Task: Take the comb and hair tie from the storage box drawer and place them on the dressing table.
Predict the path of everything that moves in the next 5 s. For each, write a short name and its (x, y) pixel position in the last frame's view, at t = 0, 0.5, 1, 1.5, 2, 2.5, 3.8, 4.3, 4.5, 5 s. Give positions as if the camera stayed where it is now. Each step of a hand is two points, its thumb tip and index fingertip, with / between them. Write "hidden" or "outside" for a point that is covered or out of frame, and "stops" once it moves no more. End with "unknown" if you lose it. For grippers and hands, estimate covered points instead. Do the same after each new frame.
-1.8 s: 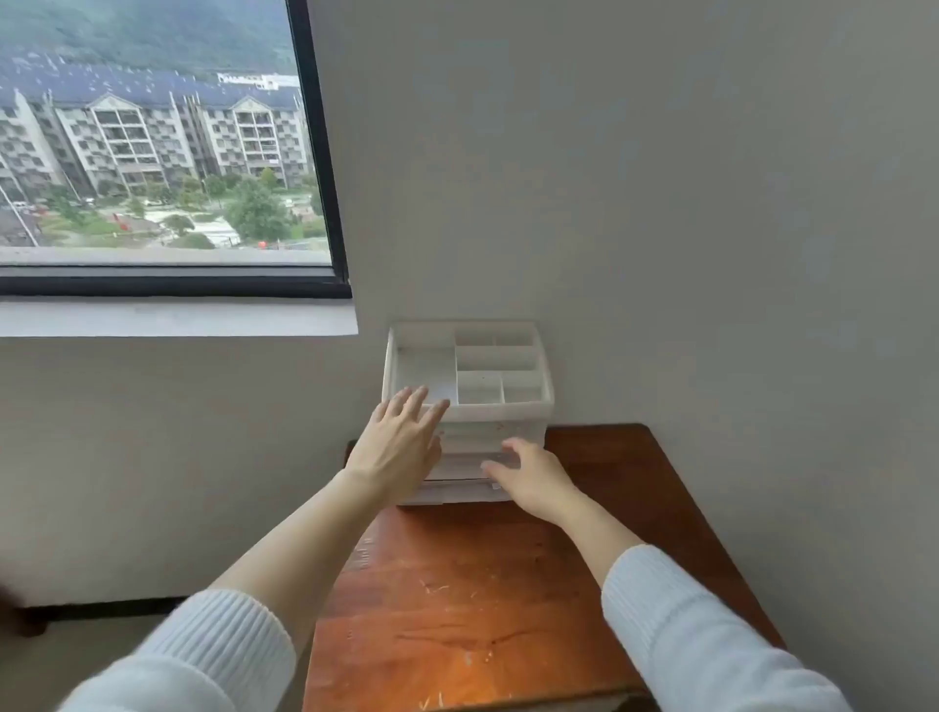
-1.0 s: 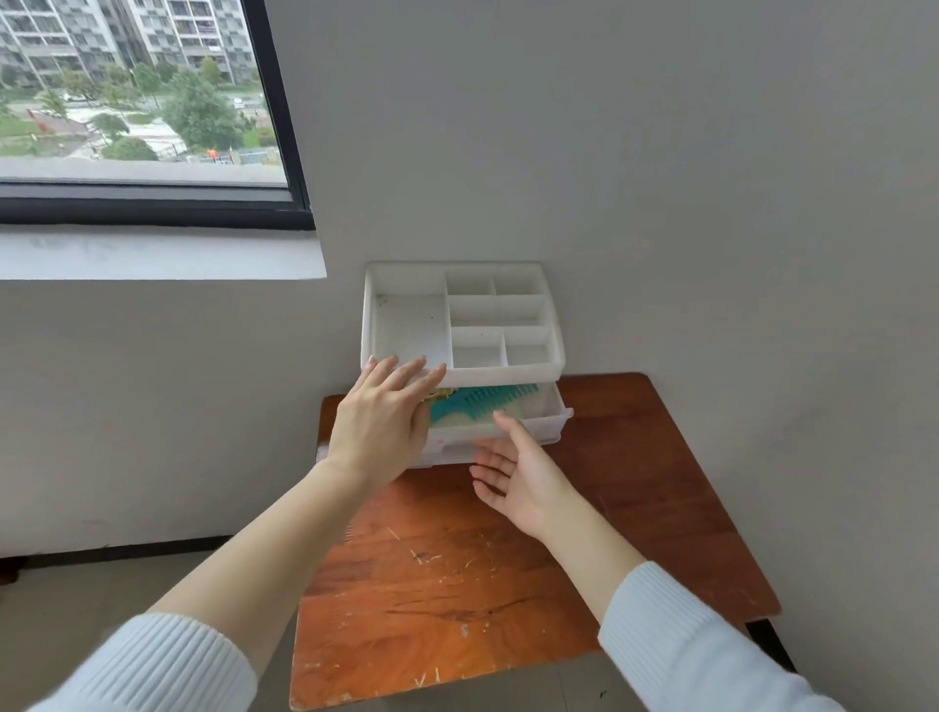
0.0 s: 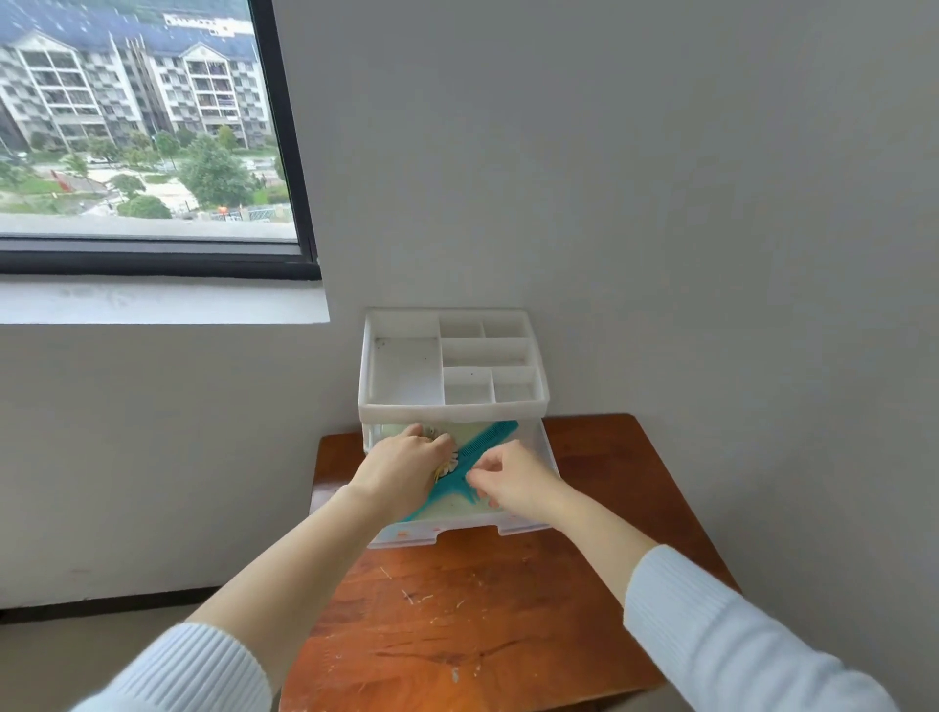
teal comb: (458, 473) (452, 470) (456, 465) (444, 452) (201, 530) hidden hidden hidden hidden hidden
beige hair tie with green charm: (442, 458) (380, 429) (374, 434) (358, 424) outside hidden hidden hidden hidden hidden
left hand: (428, 464)/(438, 446) (359, 434)/(368, 428) (349, 441)/(359, 438) (333, 417)/(339, 411) outside unknown
right hand: (467, 473)/(465, 482) (437, 493)/(421, 477) (432, 483)/(424, 473) (426, 455)/(431, 453) (176, 511)/(169, 507) unknown

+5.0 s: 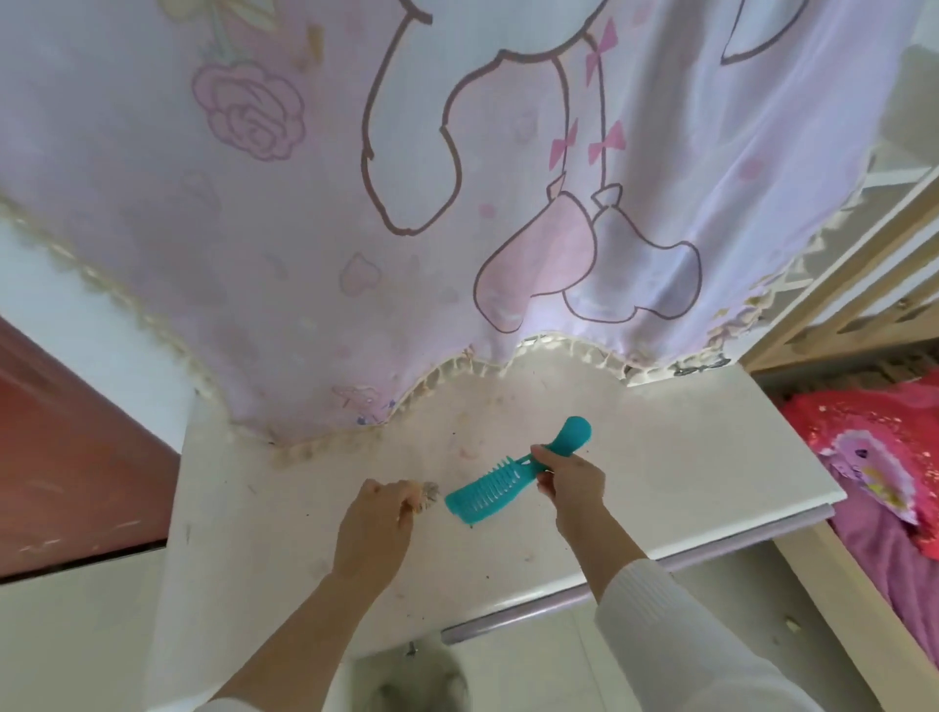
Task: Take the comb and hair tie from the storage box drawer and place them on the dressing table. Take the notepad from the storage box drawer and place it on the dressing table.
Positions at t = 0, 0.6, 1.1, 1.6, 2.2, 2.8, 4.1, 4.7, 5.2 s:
teal comb: (516, 473) (466, 504) (466, 510) (466, 510) hidden hidden hidden hidden hidden
beige hair tie with green charm: (424, 495) (406, 500) (391, 582) outside hidden hidden hidden hidden hidden
left hand: (405, 505)/(418, 503) (401, 565)/(412, 550) (430, 533)/(449, 515) outside unknown
right hand: (531, 452)/(535, 456) (494, 542)/(465, 514) (547, 562)/(530, 502) outside unknown

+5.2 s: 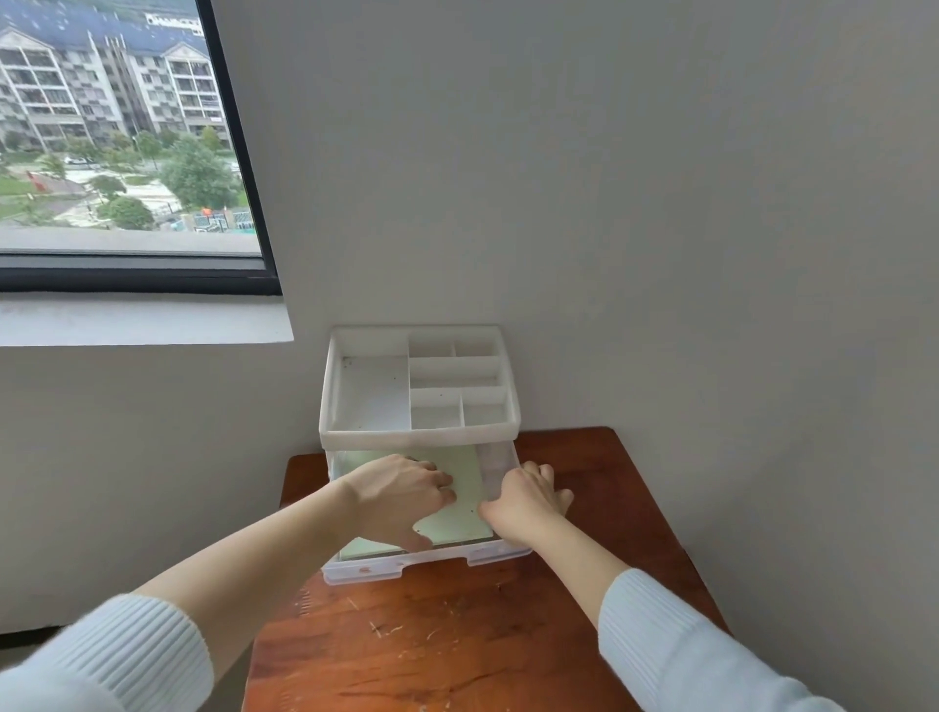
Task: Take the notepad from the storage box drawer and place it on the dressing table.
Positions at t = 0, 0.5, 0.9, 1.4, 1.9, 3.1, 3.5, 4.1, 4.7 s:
light green notepad: (415, 502) (416, 495) (416, 494) (413, 489) (425, 465) (427, 513) (431, 487) outside hidden
left hand: (431, 537)/(445, 491) (422, 519)/(430, 497) (420, 526)/(435, 489) (420, 514)/(413, 497) (389, 496)/(411, 470) (377, 522)/(374, 502) (378, 483)/(369, 467) outside unknown
right hand: (480, 499)/(503, 486) (474, 500)/(502, 486) (473, 487)/(503, 472) (471, 489)/(507, 479) (478, 452)/(484, 470) (493, 517)/(487, 515) (490, 486)/(492, 490) outside unknown

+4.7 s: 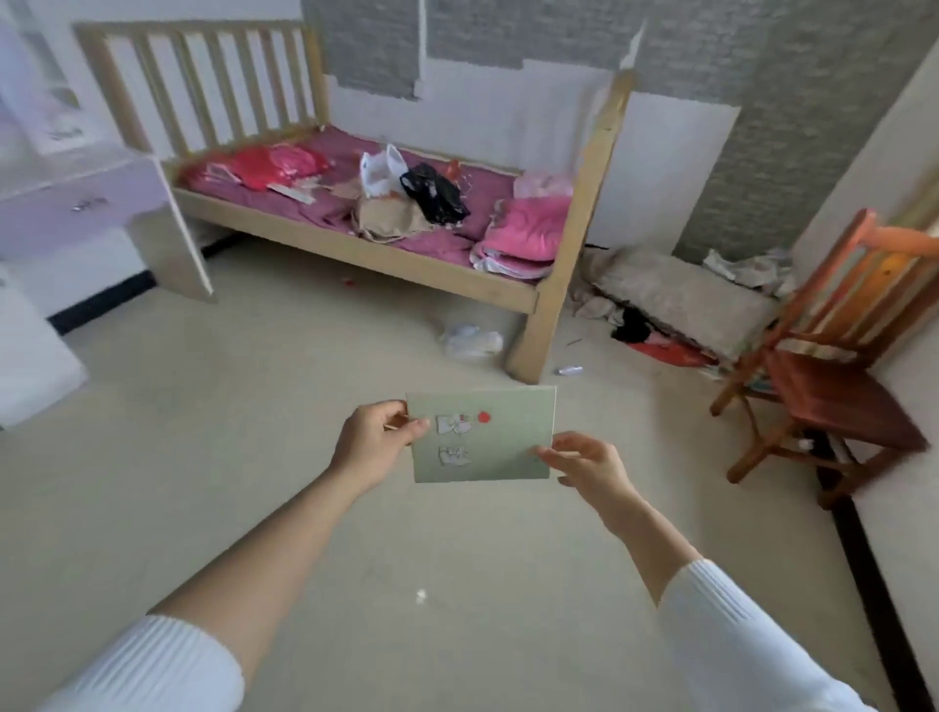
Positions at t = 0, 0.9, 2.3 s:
light green notepad: (481, 435) (124, 190) (23, 162)
left hand: (424, 424)/(428, 422) (79, 195)/(82, 193) (13, 168)/(11, 173)
right hand: (535, 450)/(541, 454) (166, 183)/(169, 188) (55, 165)/(51, 168)

